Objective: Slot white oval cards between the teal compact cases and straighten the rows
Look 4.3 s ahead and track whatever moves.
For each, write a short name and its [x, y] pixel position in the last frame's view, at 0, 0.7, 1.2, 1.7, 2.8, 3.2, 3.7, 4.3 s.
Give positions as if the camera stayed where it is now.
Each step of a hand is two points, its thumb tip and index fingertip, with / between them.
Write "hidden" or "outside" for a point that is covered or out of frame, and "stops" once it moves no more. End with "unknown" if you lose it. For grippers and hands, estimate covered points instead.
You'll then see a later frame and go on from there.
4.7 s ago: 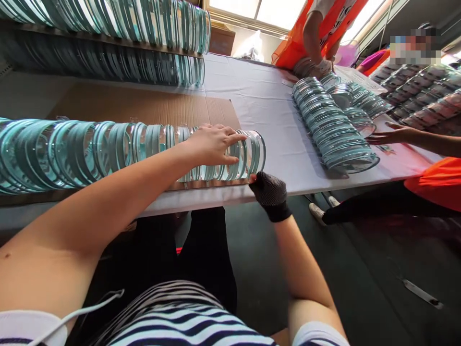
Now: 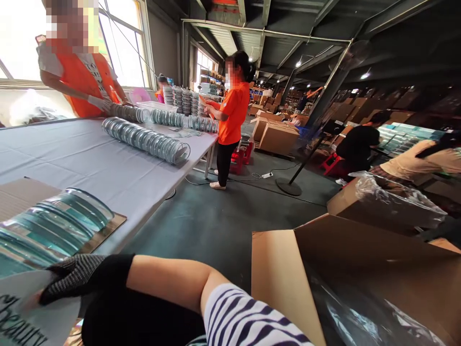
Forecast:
stack of white oval cards: hidden outside outside [25, 175] outside outside outside outside
white oval card: hidden hidden [130, 198] [102, 211] hidden hidden hidden hidden
white oval card: hidden hidden hidden hidden hidden [104, 179] [68, 225] hidden

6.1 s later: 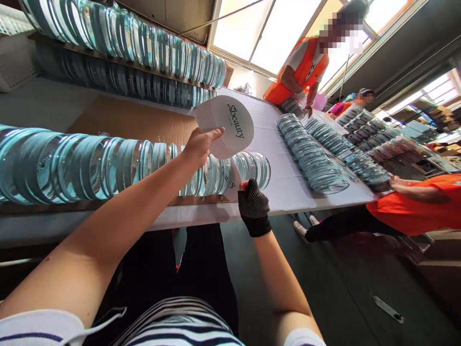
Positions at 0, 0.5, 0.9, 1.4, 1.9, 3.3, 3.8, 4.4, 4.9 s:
stack of white oval cards: [225, 126] [224, 125] [220, 131] [206, 120] [205, 124] [230, 123] [231, 143] [207, 115] [207, 123]
white oval card: hidden hidden hidden [230, 202] [215, 181] hidden hidden hidden hidden
white oval card: hidden hidden hidden hidden hidden hidden hidden [266, 171] [225, 188]
left hand: [226, 128]/[220, 116] [227, 129]/[223, 123] [223, 140]/[217, 133] [203, 120]/[200, 111] [205, 124]/[201, 119] [245, 134]/[237, 130] [234, 156]/[226, 148] [211, 120]/[202, 112] [208, 126]/[203, 115]
right hand: [242, 183]/[243, 185] [230, 190]/[223, 193] [239, 148]/[249, 130] [246, 219]/[248, 206] [220, 185]/[223, 186] [227, 185]/[229, 191] [247, 168]/[269, 146] [275, 189]/[275, 187] [232, 191]/[233, 186]

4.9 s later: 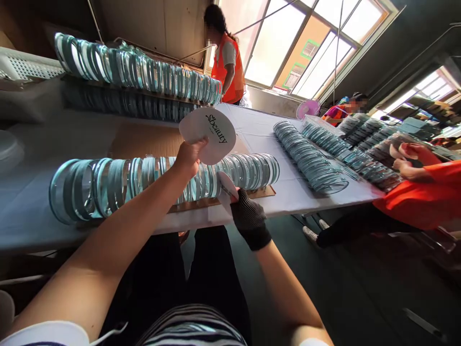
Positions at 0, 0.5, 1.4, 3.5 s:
stack of white oval cards: [207, 135] [205, 134] [205, 139] [185, 128]
white oval card: [227, 190] [220, 178] hidden hidden
left hand: [209, 137]/[204, 128] [208, 135]/[201, 128] [207, 146]/[201, 141] [194, 134]/[186, 126]
right hand: [233, 192]/[235, 189] [227, 182]/[226, 183] [226, 153]/[232, 137] [227, 152]/[229, 141]

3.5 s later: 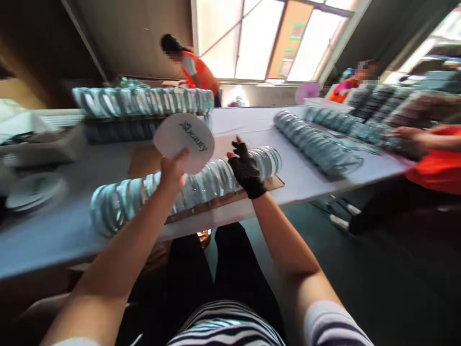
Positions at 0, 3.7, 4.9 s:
stack of white oval cards: [184, 142] [138, 147] [136, 151]
white oval card: hidden [203, 143] [173, 202]
left hand: [192, 145]/[185, 140] [152, 156]/[142, 145] [137, 151]/[127, 144]
right hand: [225, 155]/[225, 144] [220, 165]/[217, 156] [176, 200]/[182, 198]

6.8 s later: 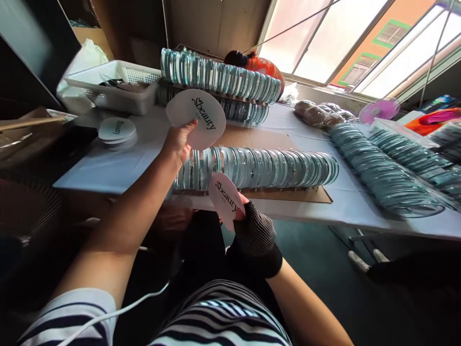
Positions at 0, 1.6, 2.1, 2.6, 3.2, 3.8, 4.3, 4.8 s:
stack of white oval cards: [196, 118] hidden [207, 129] [183, 113] [182, 114] [176, 113] [161, 116] [158, 118]
white oval card: hidden hidden hidden [266, 127] [186, 171] hidden hidden hidden
right hand: [237, 212]/[235, 193] [196, 186]/[191, 182] [241, 144]/[243, 131] [261, 155]/[260, 146] [188, 181]/[192, 166] [187, 178]/[185, 181] [176, 174]/[175, 178] [185, 156]/[174, 170]

